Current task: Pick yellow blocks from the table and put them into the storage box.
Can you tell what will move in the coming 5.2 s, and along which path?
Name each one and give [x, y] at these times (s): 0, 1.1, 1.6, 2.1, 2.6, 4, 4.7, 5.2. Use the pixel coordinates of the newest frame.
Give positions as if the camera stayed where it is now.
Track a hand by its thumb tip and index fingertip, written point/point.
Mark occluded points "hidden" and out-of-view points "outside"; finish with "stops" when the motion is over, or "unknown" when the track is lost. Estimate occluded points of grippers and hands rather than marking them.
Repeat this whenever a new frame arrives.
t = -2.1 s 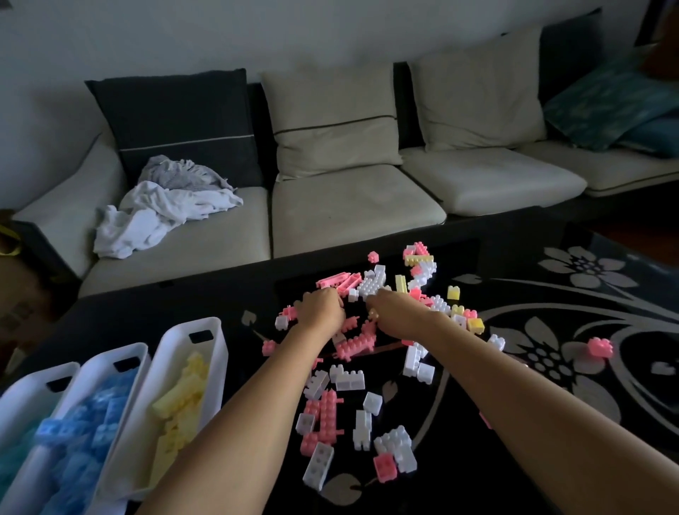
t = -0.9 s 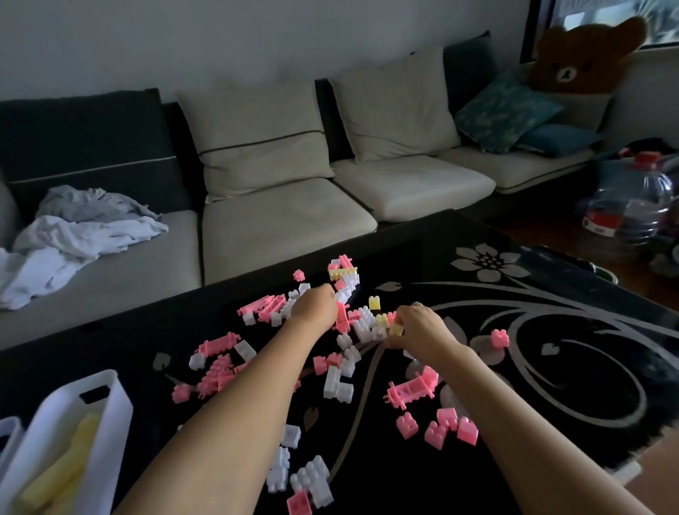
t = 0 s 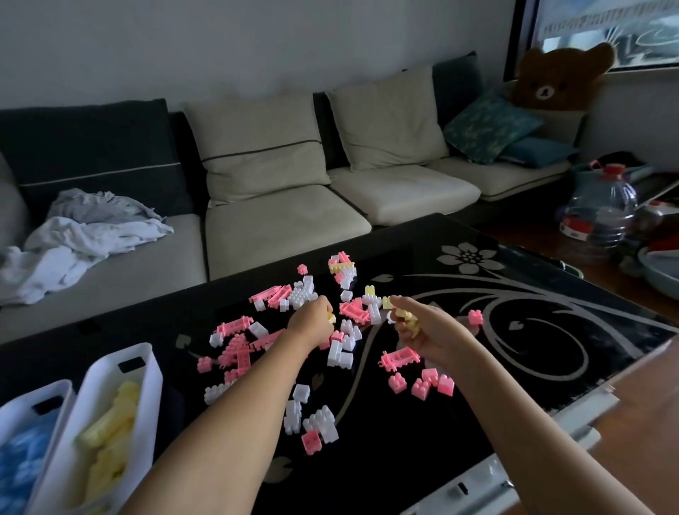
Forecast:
handful of yellow blocks: [406, 321] [123, 382] hidden hidden hidden hidden hidden hidden
handful of yellow blocks: [330, 317] [111, 429] hidden hidden hidden hidden hidden hidden
long yellow block: [342, 267] [342, 267] [342, 267] [342, 267] [350, 263] [299, 272] [120, 405] hidden
small yellow block: [369, 291] [369, 291] [369, 291] [369, 291] [379, 298] [387, 302] [181, 356] hidden
left hand: [324, 323]/[329, 311] [96, 424]/[117, 406] [169, 337]/[173, 325] [310, 276]/[322, 265] [346, 266]/[350, 260] [308, 283]/[295, 276] [107, 415]/[116, 407] outside
right hand: [387, 300]/[388, 308] [114, 362]/[137, 345] [206, 301]/[205, 303] [374, 290]/[355, 286] [382, 317]/[358, 294] [395, 311]/[383, 308] [175, 358]/[165, 356] [89, 445]/[87, 442]

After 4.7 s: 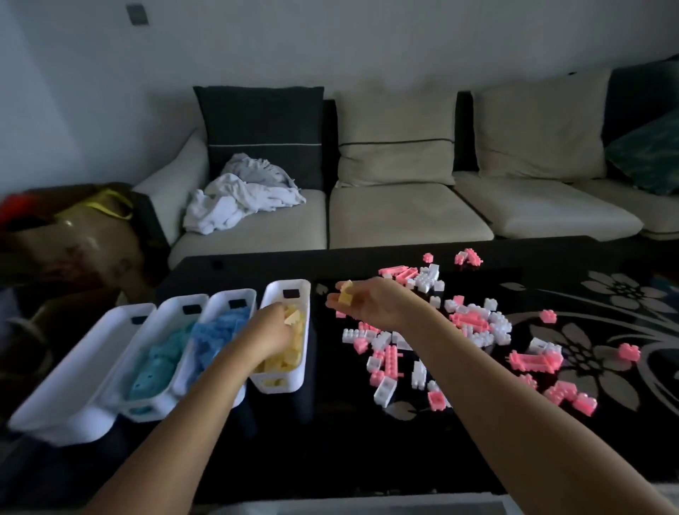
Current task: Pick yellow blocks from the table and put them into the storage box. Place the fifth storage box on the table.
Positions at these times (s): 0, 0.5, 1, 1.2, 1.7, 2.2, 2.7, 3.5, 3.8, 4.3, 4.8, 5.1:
white storage box: [80, 372] [80, 372] [99, 369] [111, 367] [107, 367] [108, 366] [94, 324] [227, 251] [298, 261] [329, 282] [331, 288] [329, 294]
pile of pink and white blocks: [446, 329] [446, 329] [446, 329] [446, 329] [446, 329] [446, 329] [446, 329] [446, 329] [431, 325] [442, 327] [453, 326] [453, 328]
left hand: [287, 321]/[289, 318] [181, 316]/[186, 303] [120, 368]/[95, 383] [113, 363]/[101, 385] [104, 371]/[88, 373] [98, 373]/[90, 376] [90, 330]/[80, 326] [205, 240]/[200, 264] [285, 255]/[285, 263] [320, 283]/[329, 274] [323, 287]/[329, 274] [325, 288]/[331, 277]
right hand: [344, 293]/[333, 291] [279, 335]/[273, 334] [287, 321]/[275, 315] [292, 332]/[287, 317] [237, 325]/[219, 324] [218, 334]/[213, 326] [232, 316]/[225, 303] [334, 320]/[333, 303] [342, 337]/[338, 309] [364, 313]/[359, 300] [350, 298]/[346, 281] [344, 314]/[347, 314]

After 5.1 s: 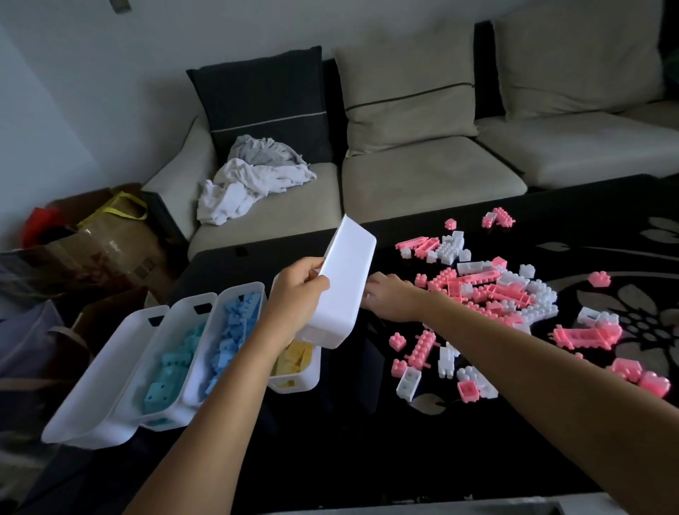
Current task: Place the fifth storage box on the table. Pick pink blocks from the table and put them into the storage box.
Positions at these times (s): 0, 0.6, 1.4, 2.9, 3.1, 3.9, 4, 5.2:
white storage box: [337, 281] [353, 306] [352, 315] stops
pile of pink and white blocks: [483, 303] [499, 301] [522, 310] [533, 287] stops
handful of pink blocks: hidden hidden hidden [473, 327] [469, 326] [398, 302] [388, 299] hidden
handful of pink blocks: hidden hidden hidden [486, 339] [494, 342] [501, 289] [470, 278] [345, 305]
left hand: [328, 278]/[335, 264] [373, 313]/[377, 285] [472, 385]/[444, 336] [482, 339]/[482, 324] [490, 339]/[474, 328] [442, 305]/[426, 309] [398, 292]/[384, 300] [437, 311]/[431, 295]
right hand: [358, 301]/[363, 299] [432, 345]/[422, 318] [522, 349]/[522, 319] [486, 351]/[483, 322] [497, 348]/[492, 327] [525, 280]/[510, 279] [492, 267]/[475, 268] [459, 315]/[452, 296]

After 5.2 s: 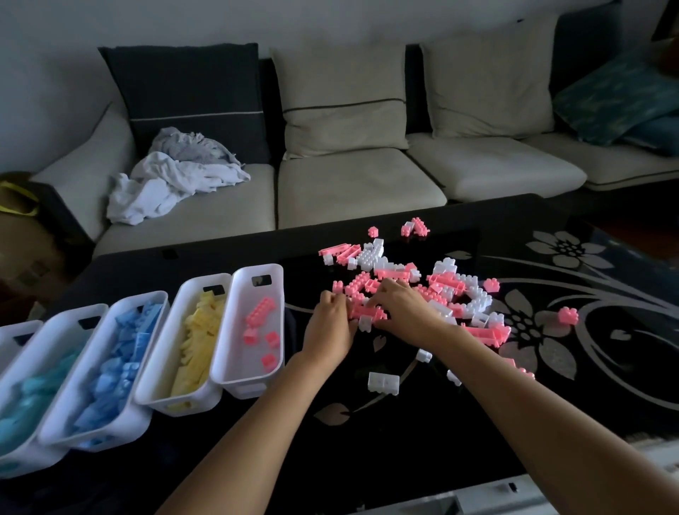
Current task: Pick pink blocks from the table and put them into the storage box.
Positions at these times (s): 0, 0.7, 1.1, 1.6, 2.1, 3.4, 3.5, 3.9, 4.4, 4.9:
handful of pink blocks: [369, 312] [359, 277] [260, 303] hidden hidden hidden hidden hidden hidden hidden
handful of pink blocks: hidden hidden hidden [352, 288] [367, 285] [326, 251] [314, 250] [299, 261] [269, 271] [246, 292]
handful of pink blocks: hidden hidden hidden [380, 287] [389, 289] [392, 275] [385, 279] [388, 271] [375, 271] [343, 264]
left hand: [351, 318]/[347, 303] [317, 291]/[323, 282] [249, 337]/[256, 340] [352, 289]/[350, 261] [365, 300]/[364, 278] [330, 254]/[333, 253] [317, 254]/[317, 253] [300, 264]/[301, 262] [270, 279]/[276, 278] [254, 296]/[258, 297]
right hand: [371, 322]/[366, 303] [363, 280]/[368, 282] [272, 293]/[271, 281] [393, 285]/[381, 278] [405, 291]/[397, 288] [399, 282]/[401, 274] [387, 280]/[390, 276] [384, 259]/[380, 269] [368, 261]/[368, 267] [343, 256]/[337, 263]

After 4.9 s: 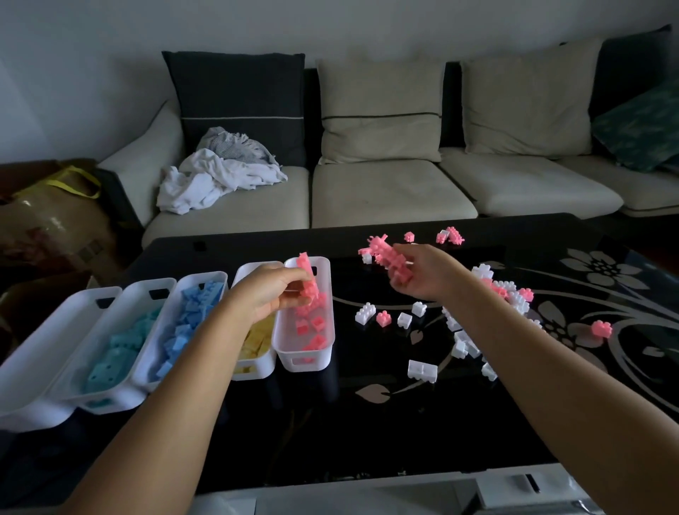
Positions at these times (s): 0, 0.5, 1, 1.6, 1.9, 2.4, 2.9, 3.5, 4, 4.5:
handful of pink blocks: [306, 276] [306, 314] hidden hidden hidden hidden hidden hidden hidden hidden
handful of pink blocks: [390, 260] [312, 305] hidden hidden hidden hidden hidden hidden hidden hidden
handful of pink blocks: hidden hidden [539, 376] [539, 376] [536, 368] [534, 366] [594, 343] [466, 294] [320, 284] hidden
handful of pink blocks: hidden hidden hidden hidden [466, 306] [479, 328] [464, 331] [335, 288] [305, 318] hidden
left hand: [312, 280]/[315, 282] [301, 299]/[296, 302] [384, 308]/[383, 293] [418, 300]/[423, 287] [462, 294]/[479, 294] [478, 324]/[473, 321] [461, 336]/[456, 329] [336, 269]/[341, 290] [305, 311]/[304, 322] [392, 273]/[394, 260]
right hand: [391, 253]/[384, 259] [327, 249]/[313, 246] [475, 297]/[472, 288] [530, 396]/[531, 347] [518, 376]/[515, 346] [520, 364]/[527, 350] [605, 323]/[575, 336] [459, 281]/[449, 289] [321, 263]/[319, 264] [417, 256]/[404, 251]

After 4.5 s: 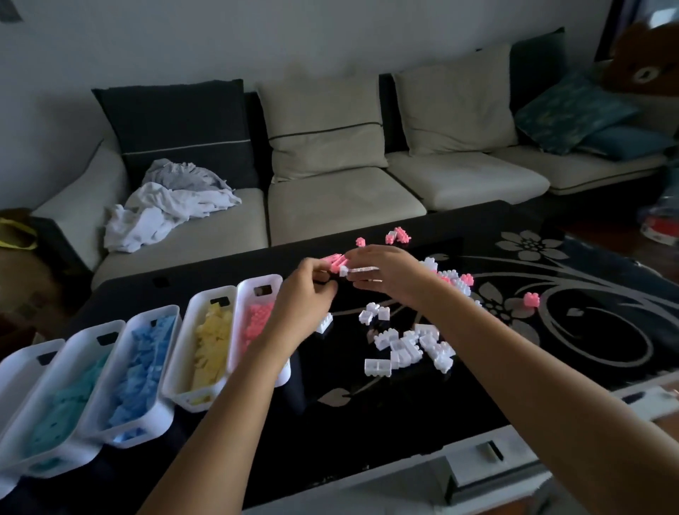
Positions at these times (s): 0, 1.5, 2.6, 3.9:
long pink block: hidden [456, 317] [263, 317] hidden
handful of pink blocks: hidden [471, 318] [368, 285] hidden
left hand: [333, 280]/[334, 267] [462, 326]/[457, 311] [270, 319]/[259, 321] [395, 281]/[399, 272]
right hand: [355, 260]/[343, 257] [465, 328]/[456, 296] [358, 275]/[352, 283] [484, 285]/[472, 263]

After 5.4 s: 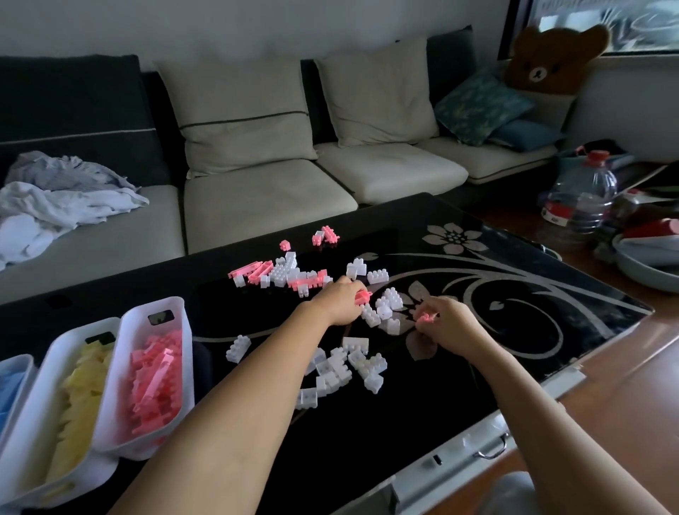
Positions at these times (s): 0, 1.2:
long pink block: [362, 297] [142, 372]
left hand: [355, 303]/[366, 289] [137, 313]/[132, 308]
right hand: [422, 323]/[415, 320] [194, 337]/[184, 326]

